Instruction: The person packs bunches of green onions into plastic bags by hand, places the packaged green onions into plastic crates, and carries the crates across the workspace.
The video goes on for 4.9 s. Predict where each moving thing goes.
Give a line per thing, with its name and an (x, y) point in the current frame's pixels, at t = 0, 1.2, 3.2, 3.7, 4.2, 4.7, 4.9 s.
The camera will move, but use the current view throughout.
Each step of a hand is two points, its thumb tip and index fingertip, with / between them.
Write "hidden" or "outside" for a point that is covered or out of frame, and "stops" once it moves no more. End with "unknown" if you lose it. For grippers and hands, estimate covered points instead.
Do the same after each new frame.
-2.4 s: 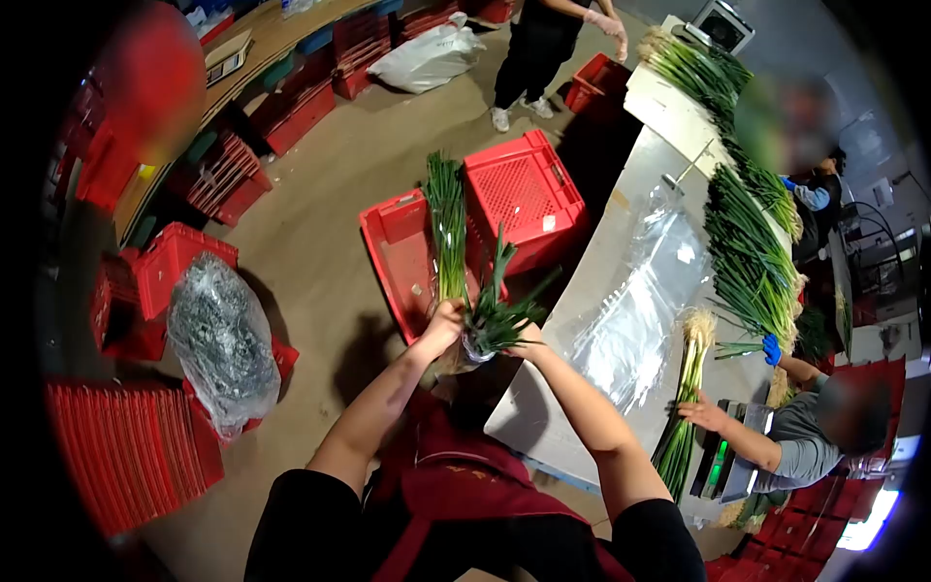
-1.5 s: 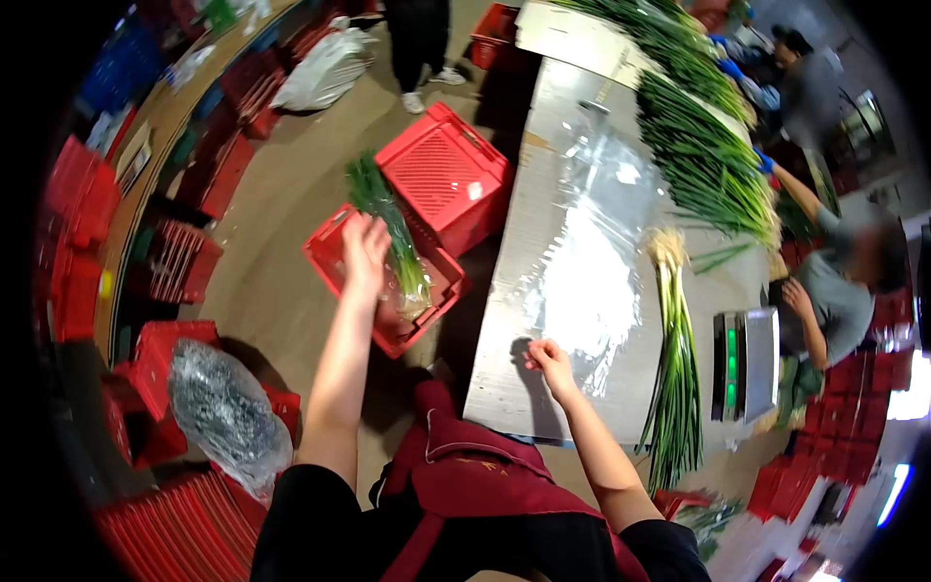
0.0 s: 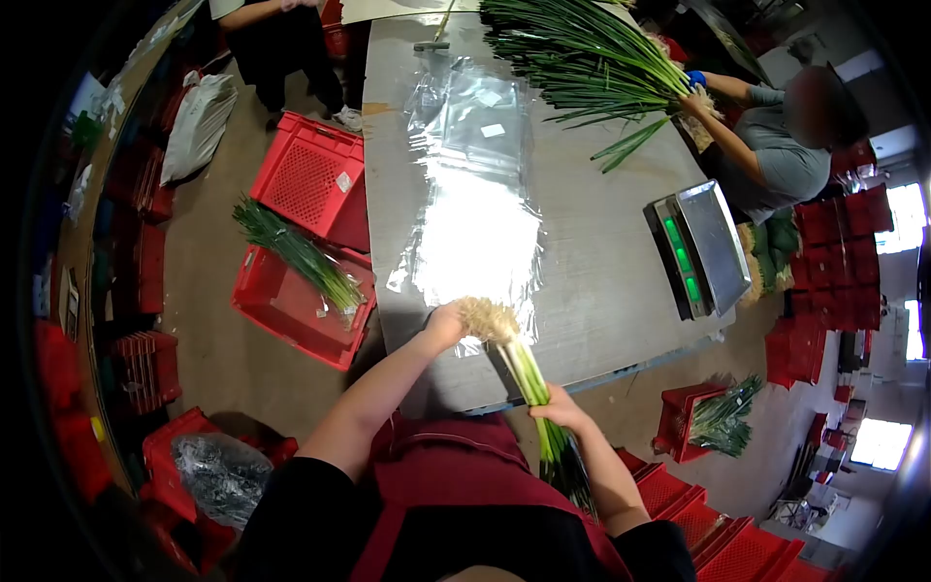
bunch of green onions: (541, 407) (526, 384) (367, 307) (387, 323) (302, 255) stops
clear plastic bag: (473, 247) (466, 246) (299, 331) (315, 382) (327, 273) stops
left hand: (484, 321)/(478, 317) (465, 326)/(490, 301) (257, 304)/(262, 311) (287, 369)/(298, 373) (145, 325)/(144, 320) (374, 330)/(373, 329) (449, 296)/(451, 288)
right hand: (533, 413)/(531, 393) (514, 410)/(524, 385) (311, 283)/(329, 296) (324, 358)/(336, 373) (238, 284)/(236, 277) (499, 323)/(496, 321) (522, 325)/(530, 318)

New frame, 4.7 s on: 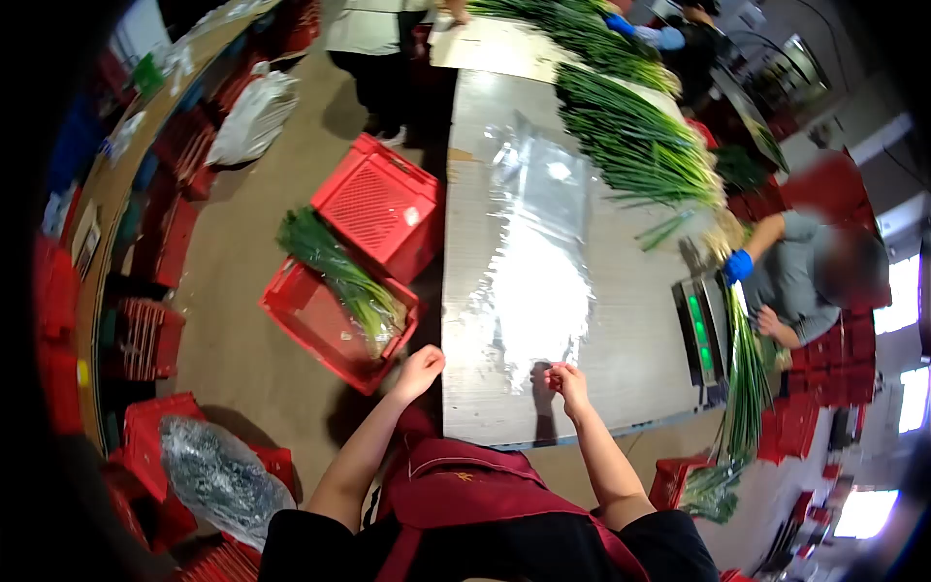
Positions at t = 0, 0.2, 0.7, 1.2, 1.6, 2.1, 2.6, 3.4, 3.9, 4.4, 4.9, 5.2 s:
clear plastic bag: (535, 291) (535, 291) (535, 291) (538, 299) (516, 303) (541, 304) (559, 304) (546, 301) (543, 304) (543, 318) (543, 316) (542, 303)
left hand: (442, 357)/(440, 356) (519, 337)/(520, 331) (528, 369)/(525, 368) (543, 380)/(538, 375) (560, 381)/(558, 362) (539, 391)/(531, 392) (562, 392)/(569, 388) (539, 377)/(562, 357) (510, 349)/(525, 331) (502, 378)/(516, 376) (485, 397)/(497, 396) (514, 395)/(522, 391)
right hand: (553, 367)/(550, 366) (572, 372)/(576, 368) (555, 388)/(545, 390) (551, 370)/(540, 374) (564, 367)/(562, 372) (542, 371)/(549, 388) (582, 344)/(574, 347) (543, 375)/(558, 352) (524, 346)/(520, 334) (529, 406)/(527, 398) (562, 409)/(559, 403) (577, 380)/(572, 379)

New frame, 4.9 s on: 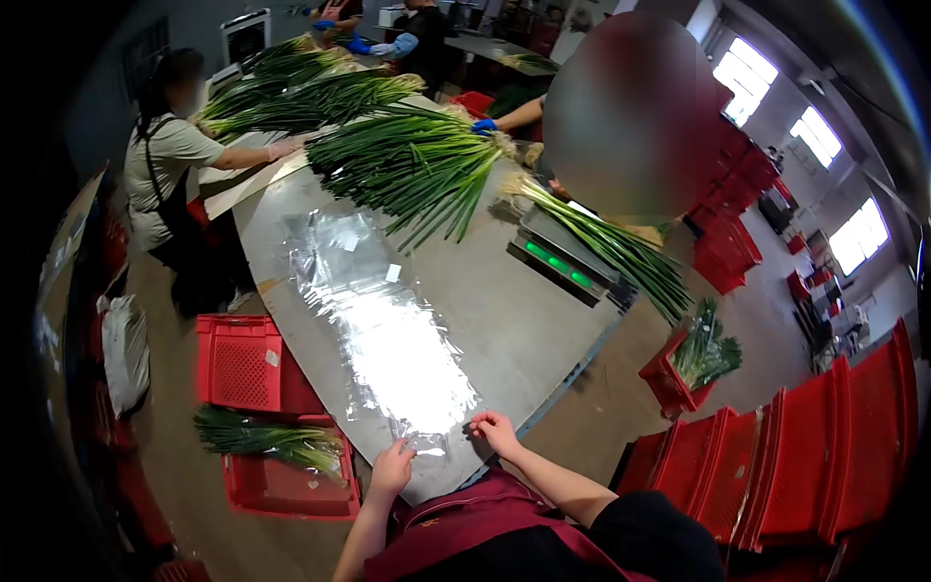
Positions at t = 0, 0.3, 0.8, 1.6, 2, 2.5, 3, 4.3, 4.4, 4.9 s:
bunch of green onions: (604, 240) (604, 240) (604, 240) (552, 285) (535, 375) (507, 386) (493, 368) (307, 529) (326, 524) (327, 576)
clear plastic bag: (407, 364) (386, 367) (372, 384) (387, 378) (390, 345) (400, 326) (353, 343) (264, 405) (292, 427) (396, 480)
left hand: (407, 461)/(415, 454) (426, 443)/(429, 436) (471, 409)/(470, 393) (460, 380)/(456, 354) (449, 375)/(434, 349) (470, 389)/(472, 364) (442, 388)/(440, 392) (314, 483)/(322, 494) (312, 495)/(319, 502) (331, 549)/(342, 550)
right hand: (478, 422)/(472, 420) (470, 392)/(465, 395) (552, 227)/(558, 209) (557, 314)/(541, 305) (547, 390)/(529, 384) (512, 387)/(495, 378) (458, 373)/(412, 329) (278, 448)/(294, 464) (290, 450)/(316, 462) (334, 493)/(342, 494)

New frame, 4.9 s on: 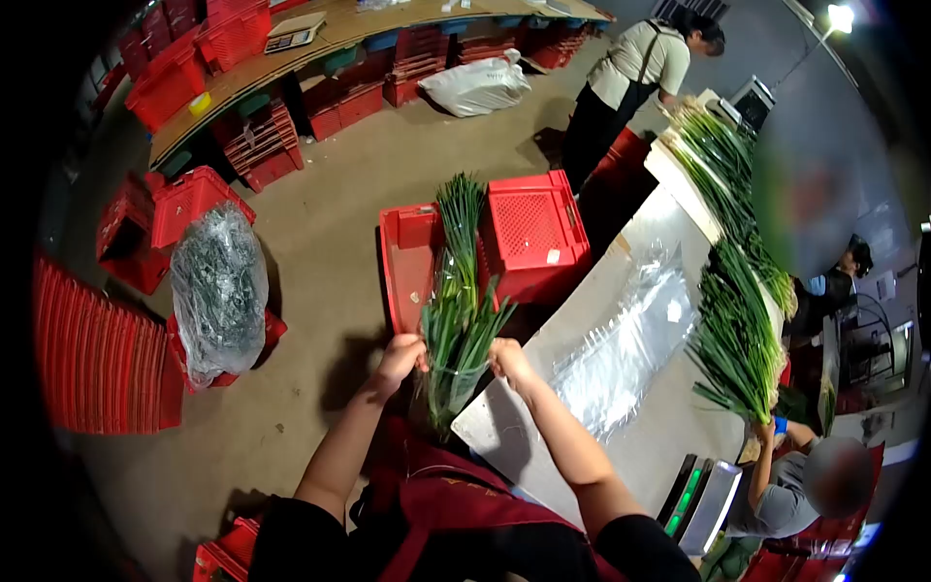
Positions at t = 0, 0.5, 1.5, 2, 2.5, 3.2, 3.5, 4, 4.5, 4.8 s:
bunch of green onions: (452, 356) (453, 250) (453, 250) (453, 250) (453, 250) (453, 250) (453, 250) hidden hidden hidden
clear plastic bag: (445, 386) (450, 282) (450, 282) (450, 282) (450, 282) (450, 282) (450, 282) hidden hidden hidden
clear plastic bag: (611, 364) (611, 364) (642, 424) (642, 424) (631, 422) (617, 423) (621, 425) (621, 425) (621, 425) hidden
left hand: (425, 341)/(426, 353) (427, 215)/(425, 208) (558, 433)/(559, 433) (571, 456)/(571, 447) (581, 410)/(577, 413) (574, 447)/(577, 445) (557, 464)/(568, 460) (534, 535)/(556, 531) outside outside
right hand: (490, 346)/(494, 356) (565, 300)/(556, 297) (571, 467)/(563, 467) (581, 440)/(562, 444) (583, 448)/(569, 460) (557, 478)/(554, 476) (536, 532)/(534, 531) outside outside outside

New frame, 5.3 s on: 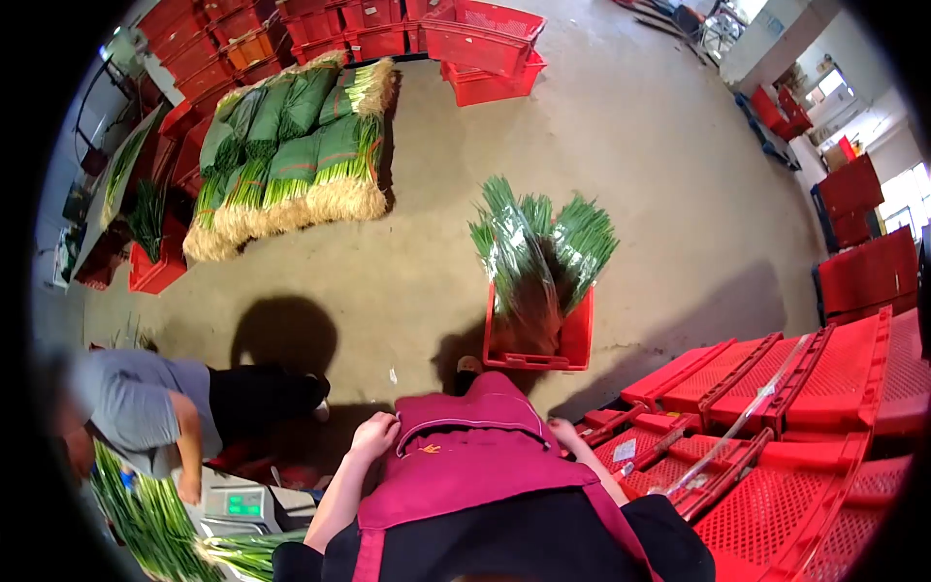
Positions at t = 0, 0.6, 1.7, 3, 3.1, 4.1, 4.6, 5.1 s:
bagged green onions with white label: (516, 265) (516, 265) (516, 265) (688, 201) (697, 189) (563, 91) (532, 67) (511, 43)
left hand: (399, 425)/(397, 422) (329, 306)/(327, 313) (555, 203)/(553, 204) (584, 184)/(579, 189) (594, 172)/(590, 176) (613, 79)/(587, 65) (591, 38)/(582, 37) (554, 3)/(552, 4)
right hand: (544, 427)/(546, 429) (555, 295)/(556, 297) (563, 378)/(559, 383) (703, 181)/(699, 191) (701, 177)/(696, 188) (619, 44)/(616, 44) (597, 5)/(595, 4) (561, 3)/(557, 6)

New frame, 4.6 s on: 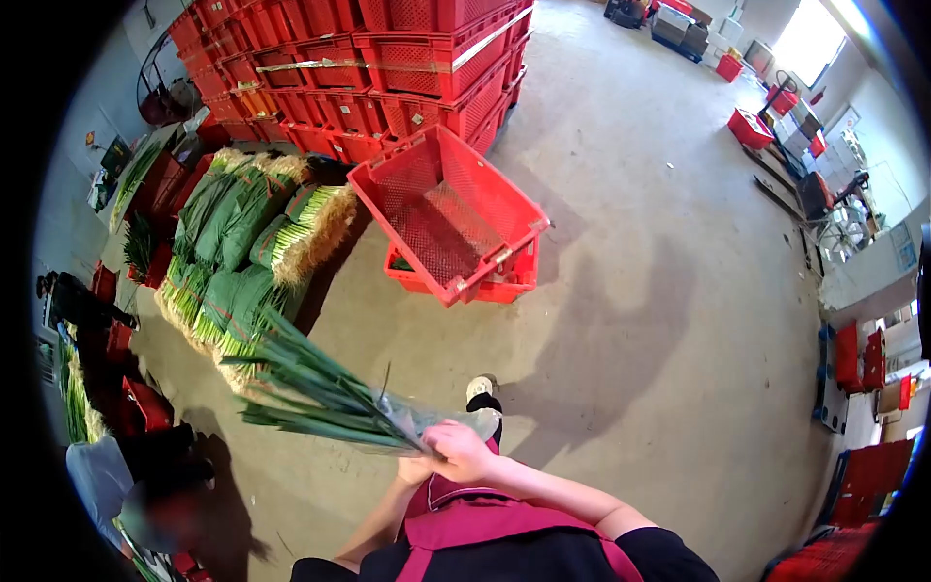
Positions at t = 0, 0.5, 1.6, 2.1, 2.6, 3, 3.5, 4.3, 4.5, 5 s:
bagged green onions with white label: (371, 407) (432, 255) (463, 230) (486, 201) (455, 245) (426, 316) (389, 403) (409, 266) (434, 247) (431, 275)
empty red plastic crate: (448, 212) (448, 212) (618, 193) (649, 206) (545, 217) (416, 363) (410, 407) stops
red crate with bagged green onions: (473, 274) (473, 274) (473, 274) (473, 274) (473, 274) (473, 274) (473, 274) (473, 274) (468, 257) (467, 252)
left hand: (445, 452)/(436, 437) (490, 271)/(482, 276) (499, 285)/(484, 286) (528, 226)/(505, 222) (504, 273)/(490, 264) (458, 339)/(443, 337) (409, 421)/(410, 414) (384, 396)/(397, 389) (393, 406)/(405, 402) (407, 403)/(417, 395)
right hand: (422, 463)/(430, 449) (528, 258)/(525, 257) (685, 158)/(689, 165) (671, 172)/(671, 182) (552, 193)/(560, 202) (448, 335)/(458, 344) (403, 394)/(411, 403) (548, 253)/(555, 252) (535, 242)/(539, 246) (523, 244)/(522, 248)

